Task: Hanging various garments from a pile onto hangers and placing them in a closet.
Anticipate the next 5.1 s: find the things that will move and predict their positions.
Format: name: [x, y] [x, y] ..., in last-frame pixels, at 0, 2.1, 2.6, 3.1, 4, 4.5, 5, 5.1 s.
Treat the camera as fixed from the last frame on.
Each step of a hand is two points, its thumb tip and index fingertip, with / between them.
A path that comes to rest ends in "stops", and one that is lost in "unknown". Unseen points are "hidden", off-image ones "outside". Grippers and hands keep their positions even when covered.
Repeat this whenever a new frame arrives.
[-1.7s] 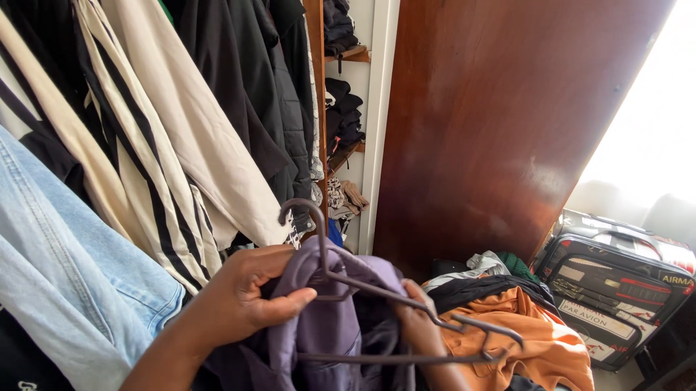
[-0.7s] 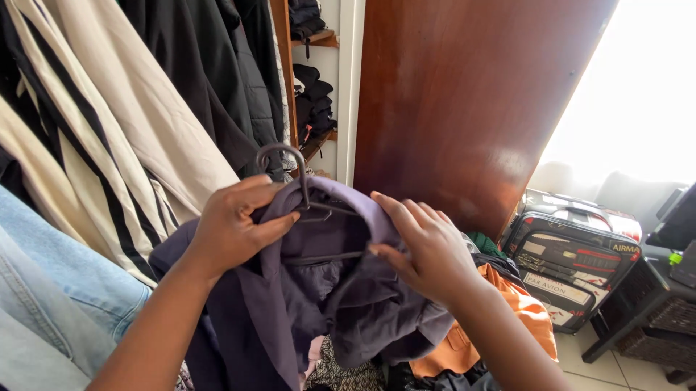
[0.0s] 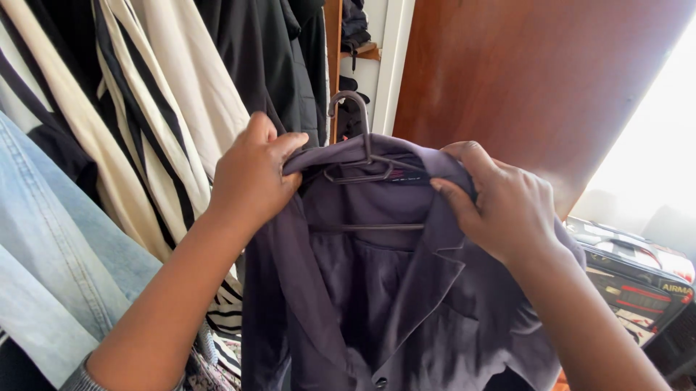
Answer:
purple blazer: [375, 288] hidden hidden [268, 79] [245, 59] [236, 56] [233, 55] [230, 60]
dark purple plastic hanger: [364, 172] hidden hidden [247, 13] outside outside outside outside
cream jacket on a white hanger: [196, 76] [187, 0] [148, 65] [126, 33] outside stops
left hand: [293, 173]/[307, 140] outside [209, 12]/outside [129, 5]/[173, 4] [206, 75]/outside [144, 32]/outside [140, 39]/[133, 22] [130, 22]/[128, 8]

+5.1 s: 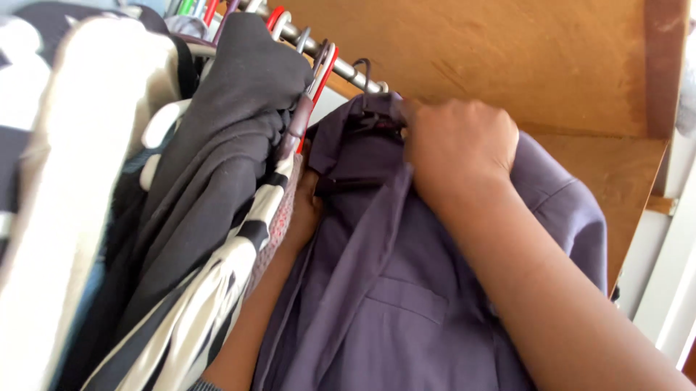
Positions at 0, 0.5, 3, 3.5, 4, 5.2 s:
purple blazer: [408, 282] [413, 289] [286, 316] outside outside outside
dark purple plastic hanger: [368, 111] [381, 86] stops
left hand: [311, 205]/[316, 193] [325, 239]/[294, 191] outside outside outside unknown
right hand: [423, 131]/[411, 120] [354, 205]/[370, 143] unknown

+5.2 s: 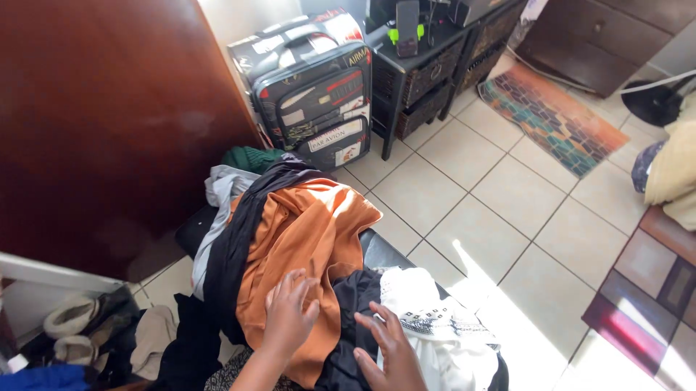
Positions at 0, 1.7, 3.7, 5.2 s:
orange garment: [302, 255] [304, 277] hidden hidden
left hand: [316, 303]/[315, 281] [319, 382]/[332, 374] unknown
right hand: [358, 353]/[358, 318] [348, 272]/[328, 248] unknown

